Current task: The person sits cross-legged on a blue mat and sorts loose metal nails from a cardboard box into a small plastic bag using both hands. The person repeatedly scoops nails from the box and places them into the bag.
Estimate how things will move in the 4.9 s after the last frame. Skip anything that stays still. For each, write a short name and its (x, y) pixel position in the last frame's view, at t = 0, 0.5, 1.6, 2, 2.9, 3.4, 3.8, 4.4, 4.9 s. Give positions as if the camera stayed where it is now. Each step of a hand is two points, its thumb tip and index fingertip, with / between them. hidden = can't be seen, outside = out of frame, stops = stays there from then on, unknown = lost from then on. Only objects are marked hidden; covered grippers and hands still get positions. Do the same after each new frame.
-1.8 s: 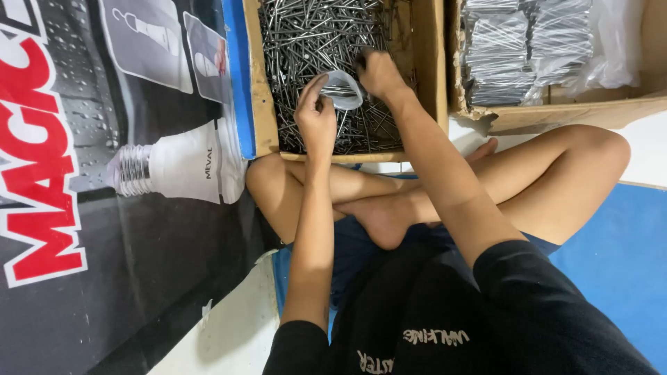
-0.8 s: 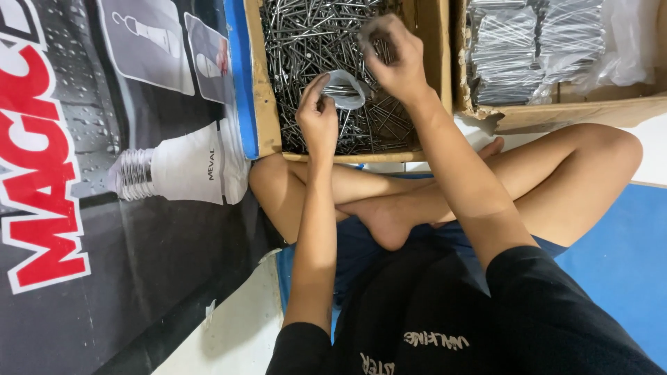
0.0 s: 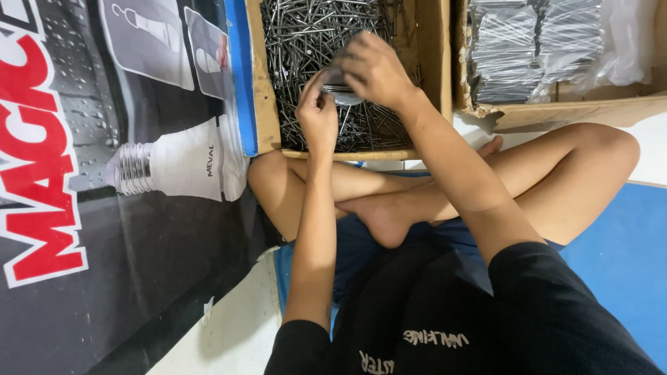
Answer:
small bunch of metal nails: hidden hidden (354, 30) (348, 56) hidden hidden hidden hidden hidden
right hand: (342, 68)/(335, 69) (354, 80)/(358, 51) (356, 33)/(351, 24) (352, 61)/(343, 54) (367, 45)/(366, 32) (388, 76)/(370, 57) (378, 76)/(370, 65) (349, 49)/(354, 29) (333, 88)/(333, 74)

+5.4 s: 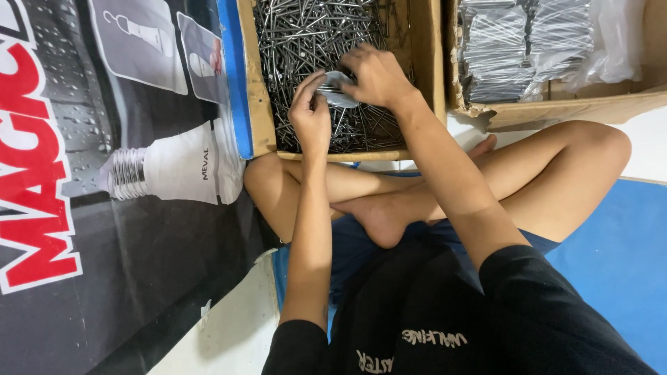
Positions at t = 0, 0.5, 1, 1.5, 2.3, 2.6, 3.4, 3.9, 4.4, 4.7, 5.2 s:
left hand: (319, 95)/(325, 76) (320, 86)/(315, 74) (319, 87)/(313, 72) (309, 89)/(304, 74) (309, 85)/(305, 81) (311, 85)/(305, 83) (303, 87)/(302, 85) (308, 92)/(298, 91) (305, 100)/(307, 88) (306, 100)/(309, 87) (307, 100)/(303, 87)
right hand: (334, 80)/(344, 64) (332, 76)/(343, 81) (372, 83)/(375, 85) (348, 35)/outside (328, 76)/(318, 59) (326, 88)/(317, 74) (340, 79)/(351, 74) (337, 81)/(341, 78) (350, 35)/(359, 61) (371, 70)/(375, 66) (376, 71)/(357, 56)

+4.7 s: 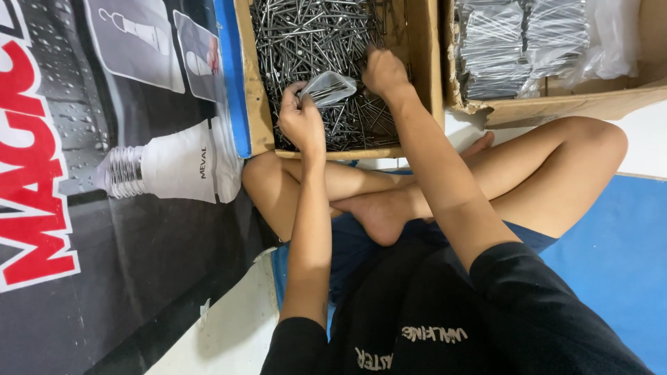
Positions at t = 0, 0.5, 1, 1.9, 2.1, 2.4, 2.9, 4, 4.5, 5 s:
small clear plastic bag: (328, 90) (330, 91) (330, 92) (319, 94) (315, 95) (328, 91) (328, 91) (329, 90) (327, 91) (316, 95)
right hand: (369, 69)/(373, 65) (374, 70)/(355, 55) (363, 69)/(365, 71) (324, 89)/(318, 87) (321, 100)/(311, 93) (353, 54)/(343, 37) (389, 88)/(362, 70) (350, 56)/(347, 56) (331, 65)/(334, 19) (318, 97)/(310, 83)

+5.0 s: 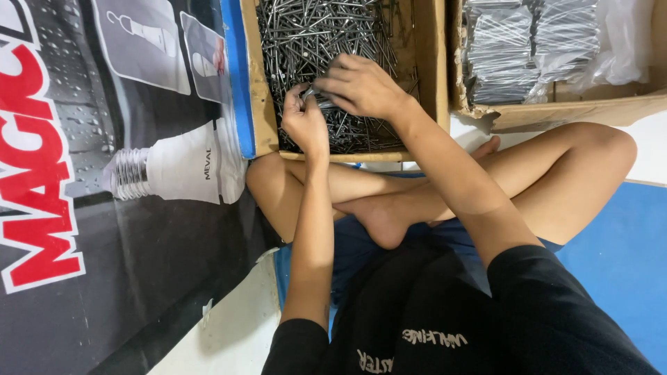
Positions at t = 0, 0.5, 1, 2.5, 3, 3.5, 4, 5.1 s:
small clear plastic bag: (321, 96) (331, 92) (335, 95) (334, 94) (333, 95) (333, 95) (334, 94) (328, 88)
right hand: (323, 99)/(315, 84) (345, 53)/(337, 40) (378, 81)/(356, 59) (365, 50)/(354, 42) (382, 39)/(368, 38) (346, 41)/(338, 44) (338, 51)/(329, 50) (337, 78)/(339, 66)

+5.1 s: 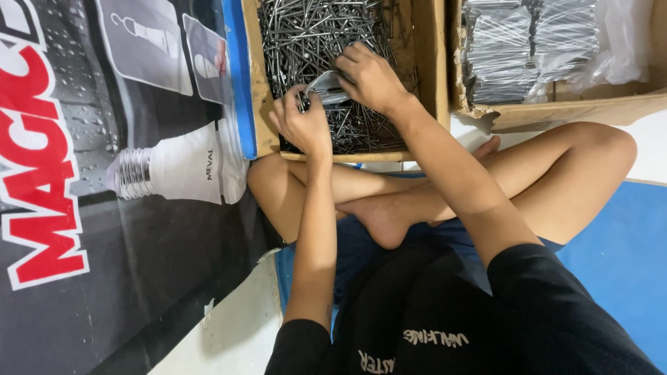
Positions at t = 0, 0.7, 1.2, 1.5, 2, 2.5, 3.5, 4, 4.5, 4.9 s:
right hand: (336, 79)/(338, 67) (378, 79)/(369, 60) (381, 66)/(377, 72) (397, 76)/(397, 77) (388, 82)/(367, 68) (369, 70)/(378, 79) (338, 66)/(331, 60) (342, 60)/(335, 49) (322, 99)/(319, 89) (328, 102)/(320, 91)

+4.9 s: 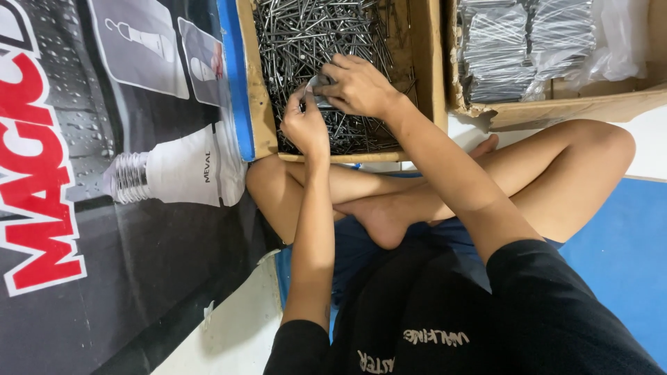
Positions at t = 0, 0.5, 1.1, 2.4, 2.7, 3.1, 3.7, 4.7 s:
small clear plastic bag: (319, 90) (332, 88) stops
right hand: (325, 102)/(316, 91) (359, 63)/(361, 30) (382, 81)/(361, 67) (364, 84)/(359, 75) (370, 87)/(356, 77) (343, 65)/(347, 73) (348, 69)/(348, 83) (340, 47)/(337, 47)

